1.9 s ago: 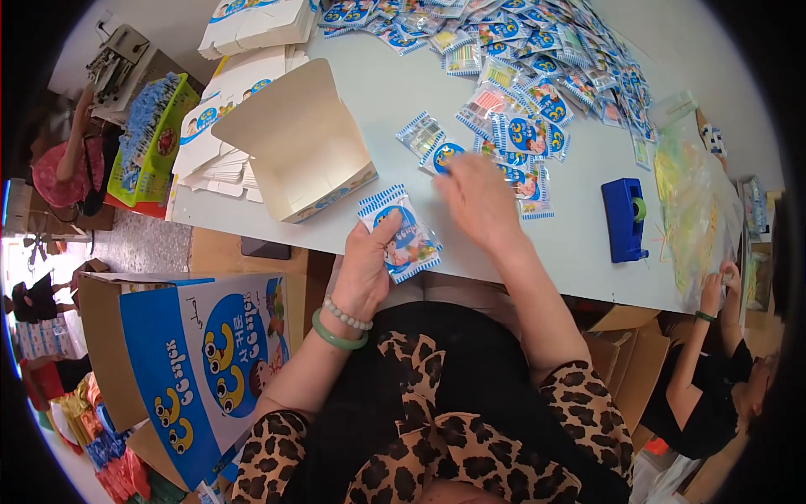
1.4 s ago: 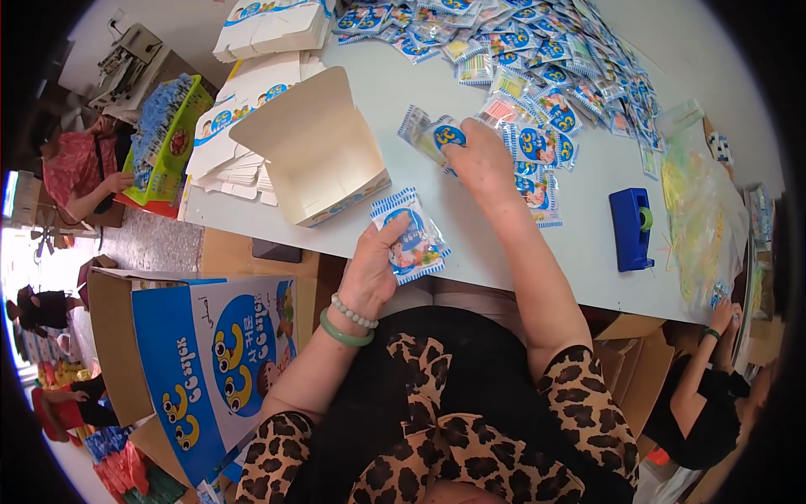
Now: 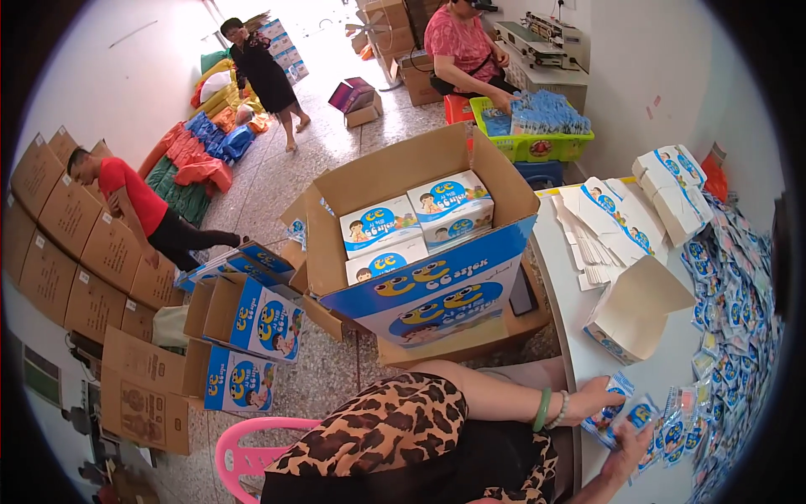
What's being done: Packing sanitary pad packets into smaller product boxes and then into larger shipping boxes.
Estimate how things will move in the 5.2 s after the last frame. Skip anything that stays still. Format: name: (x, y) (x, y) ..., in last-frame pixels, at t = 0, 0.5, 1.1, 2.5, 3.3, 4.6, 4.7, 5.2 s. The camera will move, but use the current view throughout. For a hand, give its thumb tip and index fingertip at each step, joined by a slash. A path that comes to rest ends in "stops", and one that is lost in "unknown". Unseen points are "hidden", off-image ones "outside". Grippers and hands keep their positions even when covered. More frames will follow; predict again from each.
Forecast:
stack of blue packets: (607, 408) (599, 383) (601, 397) (603, 400) (607, 407) (607, 412) (607, 409) (605, 403)
blue and white packet: (657, 436) (657, 436) (632, 427) (630, 432) hidden hidden hidden hidden
blue and white packet: (643, 454) (643, 454) (613, 451) (618, 442) hidden hidden hidden hidden
clear-backed pink packet: (670, 455) (670, 455) (670, 455) (670, 455) (670, 455) (662, 467) (654, 465) hidden
blue and white packet: (673, 431) (673, 431) (673, 431) (673, 431) (670, 431) (618, 462) (614, 459) (624, 420)
right hand: (622, 421)/(640, 407) (601, 407)/(616, 396) (622, 449)/(634, 441) (628, 432)/(631, 431) (666, 438)/(684, 429) (611, 471)/(629, 478) (605, 470)/(620, 474) (622, 434)/(623, 427)

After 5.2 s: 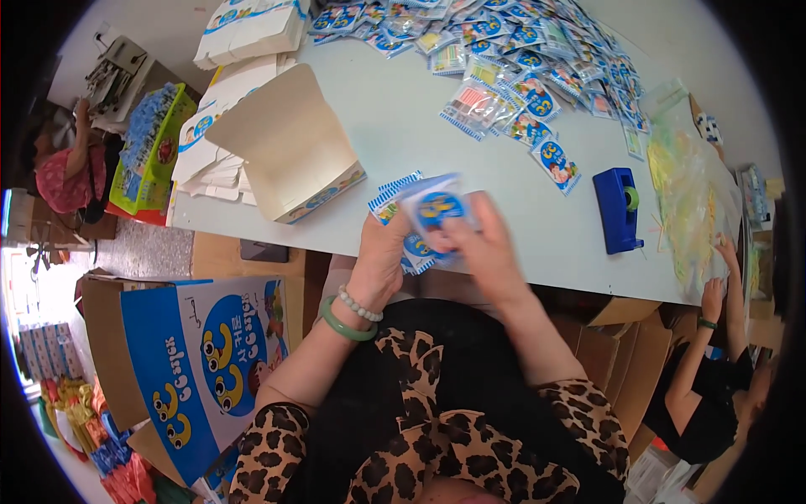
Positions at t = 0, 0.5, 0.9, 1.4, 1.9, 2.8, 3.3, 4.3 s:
stack of blue packets: (403, 224) (404, 218) (415, 224) (413, 225) (416, 223) (414, 223) (411, 222) (371, 205)
blue and white packet: (555, 164) (555, 164) (552, 163) (474, 124) (480, 149) (486, 155) (468, 147) (499, 139)
clear-backed pink packet: (470, 107) (470, 107) (470, 107) (475, 116) (481, 126) (489, 127) hidden hidden
left hand: (414, 200)/(421, 195) (411, 211)/(415, 200) (409, 214)/(416, 201) (409, 222)/(416, 205) (408, 219)/(418, 203) (405, 222)/(416, 204) (398, 220)/(411, 203) (355, 190)/(371, 178)
right hand: (456, 218)/(452, 207) (419, 240)/(424, 215) (558, 168)/(572, 164) (487, 132)/(478, 112) (487, 164)/(491, 139) (501, 163)/(500, 137) (490, 159)/(485, 144) (495, 151)/(494, 132)

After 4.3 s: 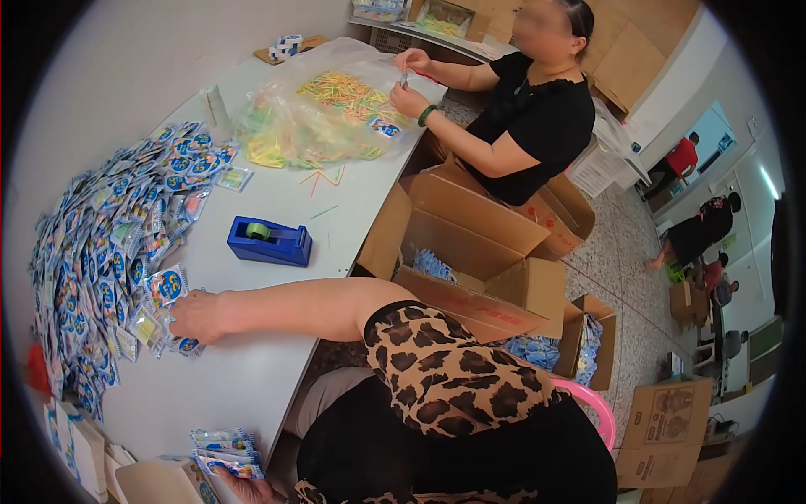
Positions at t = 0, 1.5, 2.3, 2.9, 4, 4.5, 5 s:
open white product box: (157, 485) (157, 485) (157, 485) (172, 497) outside outside outside
stack of blue packets: (228, 456) (215, 467) (214, 499) (181, 492) (211, 503) outside outside
blue and white packet: (186, 343) (216, 438) hidden hidden hidden hidden hidden
clear-backed yellow packet: (146, 329) (146, 329) (146, 329) (146, 329) (146, 329) (146, 329) (193, 398)
left hand: (212, 467)/(208, 447) (212, 454)/(201, 450) (213, 484)/(192, 468) (186, 485)/(177, 497) (206, 502)/outside outside (216, 482)/(205, 486)
right hand: (199, 343)/(186, 335) (240, 433)/(218, 412) (222, 447)/(196, 438) (232, 478)/(223, 482) (249, 484)/(233, 488) (209, 428)/(178, 420) (202, 379)/(180, 374)

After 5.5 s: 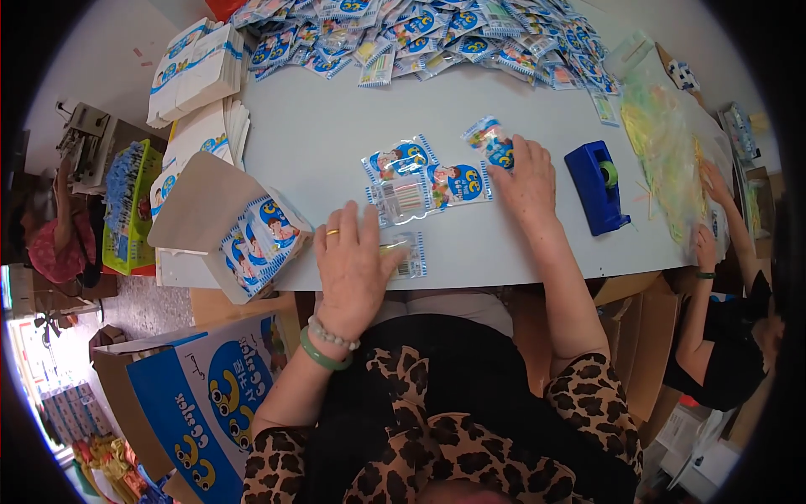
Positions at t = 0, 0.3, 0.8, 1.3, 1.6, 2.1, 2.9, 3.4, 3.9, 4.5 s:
stack of blue packets: hidden hidden (409, 232) (369, 241) (369, 250) (373, 251) (365, 238) (365, 248) stops
blue and white packet: (492, 142) (487, 155) (409, 228) (366, 242) (362, 251) (365, 254) hidden hidden hidden hidden
blue and white packet: (460, 184) (460, 184) (460, 184) (459, 184) (465, 177) (412, 189) hidden hidden hidden hidden
blue and white packet: (399, 161) (399, 161) (399, 161) (399, 161) (399, 161) (399, 161) (399, 161) (399, 161) (399, 161) (370, 211)
blue and white packet: hidden hidden hidden hidden hidden hidden hidden hidden (517, 108) (539, 142)
left hand: (391, 247)/(365, 217) (381, 268)/(370, 247) (402, 245)/(403, 224) (360, 234)/(369, 216) (368, 233)/(370, 219) (369, 239)/(371, 222) (373, 231)/(371, 222) (364, 248)/(374, 223) (364, 240)/(373, 216) (355, 243)/(358, 222)
right hand: (497, 170)/(514, 141) (490, 177)/(489, 164) (420, 230)/(424, 223) (472, 192)/(475, 168) (486, 185)/(485, 171) (430, 204)/(431, 177) (403, 216)/(407, 185) (468, 62)/(448, 22) (488, 136)/(475, 114) (407, 214)/(405, 185)

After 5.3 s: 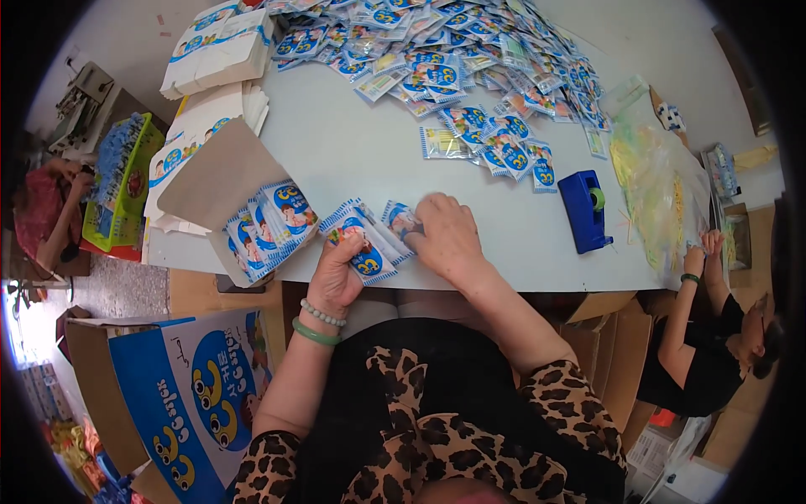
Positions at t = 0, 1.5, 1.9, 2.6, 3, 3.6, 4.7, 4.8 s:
stack of blue packets: (363, 242) (382, 246) (387, 246) (382, 241) (388, 236) (394, 230) (363, 232) (366, 232)
blue and white packet: (540, 166) (540, 166) (533, 156) (418, 235) (398, 232) hidden hidden hidden
blue and white packet: (505, 155) (505, 155) (505, 155) (505, 155) (505, 155) (505, 155) (408, 211) (405, 211)
clear-backed yellow packet: hidden hidden hidden (524, 165) (524, 165) (524, 165) (479, 228) (487, 220)
left hand: (360, 231)/(362, 218) (380, 233)/(382, 230) (387, 234)/(388, 230) (387, 223)/(385, 210) (401, 224)/(399, 207) (419, 256)/(391, 212) (360, 232)/(368, 213) (364, 230)/(372, 212)
right hand: (414, 226)/(419, 209) (488, 166)/(502, 161) (524, 166)/(538, 160) (410, 243)/(414, 215) (395, 246)/(411, 203) (401, 256)/(407, 212) (449, 192)/(448, 169) (454, 190)/(457, 171)

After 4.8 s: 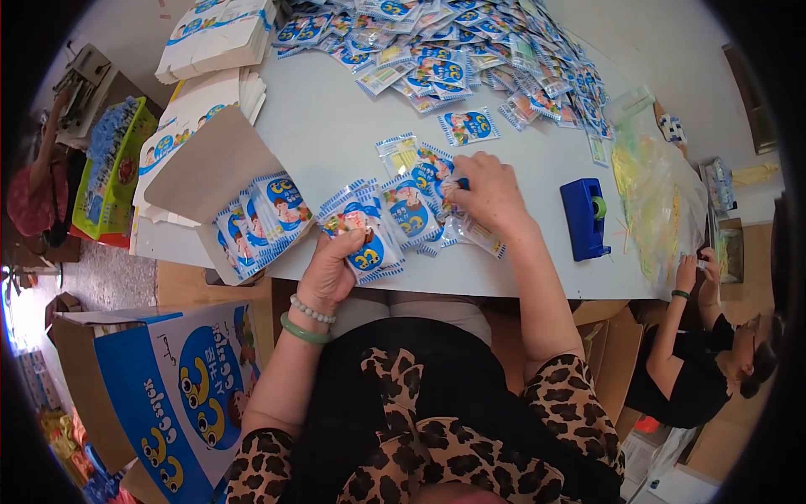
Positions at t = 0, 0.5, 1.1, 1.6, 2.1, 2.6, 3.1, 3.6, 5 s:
open white product box: (234, 197) (234, 197) (234, 197) (234, 197) (234, 197) (234, 197) (234, 197) (234, 197) (222, 165)
stack of blue packets: (360, 232) (359, 230) (360, 232) (357, 247) (355, 247) (352, 262) (348, 260) (354, 261) (222, 231)
blue and white packet: (469, 126) (453, 130) (475, 231) (492, 230) (491, 235) hidden hidden hidden hidden
blue and white packet: (409, 212) (409, 212) (409, 212) (409, 212) (409, 212) (375, 206) (381, 201) (490, 209) hidden
clear-backed yellow packet: (482, 236) (482, 236) (482, 236) (482, 236) (482, 236) (482, 236) (482, 236) (476, 198) hidden
left hand: (359, 230)/(367, 211) (364, 231)/(367, 206) (359, 232)/(367, 208) (357, 249)/(363, 223) (353, 251)/(360, 223) (344, 271)/(363, 232) (335, 266)/(351, 235) (341, 267)/(363, 236) (226, 226)/(228, 193)
right hand: (451, 191)/(456, 171) (463, 134)/(472, 123) (478, 235)/(487, 212) (500, 239)/(512, 222) (492, 248)/(498, 225) (399, 221)/(382, 211) (385, 222)/(394, 199) (485, 226)/(502, 194) (327, 214)/(304, 195)

